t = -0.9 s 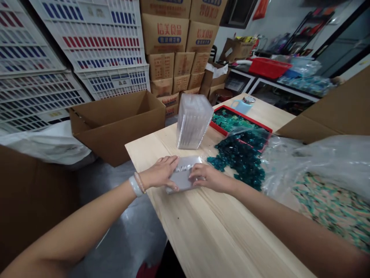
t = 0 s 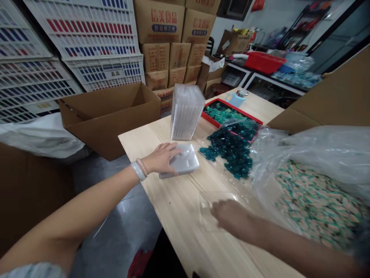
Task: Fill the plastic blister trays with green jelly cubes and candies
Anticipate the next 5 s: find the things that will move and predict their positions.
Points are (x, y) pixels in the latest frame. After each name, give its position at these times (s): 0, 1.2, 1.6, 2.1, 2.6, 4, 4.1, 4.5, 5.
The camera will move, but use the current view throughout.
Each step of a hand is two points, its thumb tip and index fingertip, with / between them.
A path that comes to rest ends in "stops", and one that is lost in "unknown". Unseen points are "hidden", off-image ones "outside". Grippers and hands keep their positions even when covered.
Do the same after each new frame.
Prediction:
clear plastic blister tray: (219, 211) (221, 222) stops
clear plastic blister tray: hidden (246, 263) (257, 241) (257, 241) (257, 241) (238, 207) (241, 221) stops
clear plastic blister tray: hidden hidden (179, 155) (181, 153) outside outside outside outside (251, 268)
left hand: (177, 177)/(182, 151) (180, 175)/(182, 153) (178, 169)/(181, 153) (179, 168)/(181, 148) (224, 246)/(230, 229) (205, 243)/(212, 212) (220, 274)/(229, 239) (219, 230)/(218, 207) (179, 164)/(178, 162)
right hand: (215, 210)/(215, 212) (241, 261)/(244, 270) (184, 164)/(183, 167) (187, 164)/(185, 167) outside (270, 253)/(263, 253) outside (290, 266)/(285, 260) (187, 160)/(188, 161)

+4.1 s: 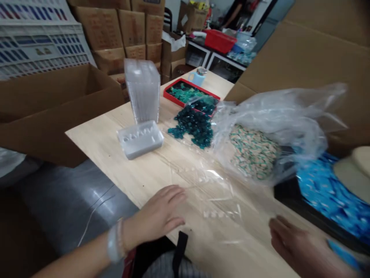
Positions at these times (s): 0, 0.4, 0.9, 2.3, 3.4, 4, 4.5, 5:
clear plastic blister tray: (223, 222) (225, 223) (215, 211) (215, 211) hidden hidden hidden hidden
clear plastic blister tray: hidden hidden (142, 137) (260, 240) hidden hidden hidden hidden
left hand: (185, 222)/(191, 195) (187, 193)/(185, 175) (145, 147)/(145, 146) (215, 222)/(220, 207) (201, 138)/(200, 139) (203, 134)/(201, 135) (179, 160)/(179, 165) (176, 160)/(179, 165)
right hand: (264, 227)/(263, 235) (236, 199)/(234, 196) (154, 142)/(155, 143) outside (207, 137)/(201, 133) (204, 151)/(201, 148) unknown

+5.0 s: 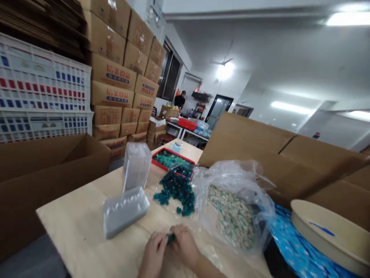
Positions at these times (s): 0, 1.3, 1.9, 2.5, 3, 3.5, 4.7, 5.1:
green jelly cube: (171, 238) (168, 247) stops
left hand: (167, 234)/(169, 242) (167, 193)/(168, 191) (177, 184)/(179, 187) (183, 197)/(184, 201) (188, 185)/(184, 182) (192, 245)/(190, 249) (139, 273)/(151, 263) (151, 243)/(155, 234)
right hand: (174, 238)/(168, 233) (178, 198)/(174, 194) (181, 184)/(179, 180) (184, 202)/(184, 197) (199, 202)/(201, 200) (192, 249)/(190, 242) unknown

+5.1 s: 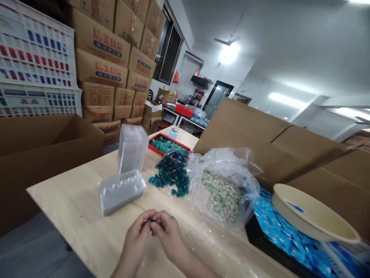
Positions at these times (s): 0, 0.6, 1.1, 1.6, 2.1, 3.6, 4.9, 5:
green jelly cube: hidden hidden hidden hidden hidden (167, 235) (145, 243) (146, 243)
green jelly cube: (152, 222) (160, 230) (171, 232) (180, 205) (187, 158) hidden hidden hidden
left hand: (146, 222)/(149, 215) (161, 223)/(163, 225) (170, 228)/(170, 229) (173, 196)/(174, 194) (172, 166)/(172, 166) (167, 228)/(167, 239) (142, 259)/(143, 230) (143, 262)/(145, 231)
right hand: (152, 224)/(152, 223) (163, 228)/(164, 229) (176, 235)/(176, 239) (182, 201)/(183, 204) (188, 158)/(190, 158) (168, 235)/(164, 235) (146, 244)/(142, 241) (145, 248)/(140, 243)

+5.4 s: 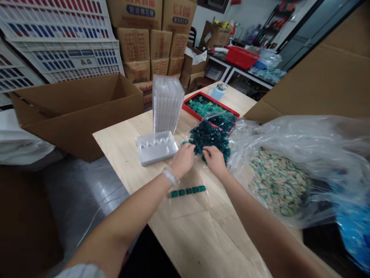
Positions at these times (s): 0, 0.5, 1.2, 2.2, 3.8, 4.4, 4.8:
green jelly cube: hidden hidden (244, 176) (245, 213) (246, 209) stops
clear plastic jelly bag: (213, 136) (213, 136) (213, 136) (213, 136) hidden (209, 144) (212, 139)
left hand: (191, 154)/(196, 149) (201, 130)/(201, 128) (208, 136)/(208, 134) (237, 231)/(240, 229) (217, 135)/(214, 131) (213, 133)/(208, 122) (216, 114)/(215, 109)
right hand: (205, 151)/(202, 148) (206, 126)/(204, 122) (244, 176)/(238, 169) (251, 216)/(244, 212) unknown

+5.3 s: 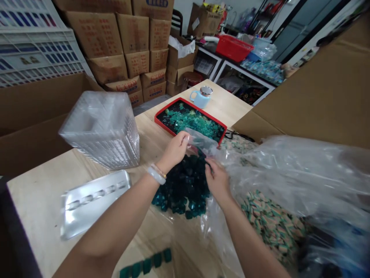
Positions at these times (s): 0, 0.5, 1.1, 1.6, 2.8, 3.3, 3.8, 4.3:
left hand: (187, 139)/(191, 138) (188, 169)/(189, 167) (186, 185)/(186, 182) outside outside outside outside outside
right hand: (208, 166)/(203, 159) (201, 170)/(198, 163) (199, 191)/(197, 179) outside outside outside outside outside

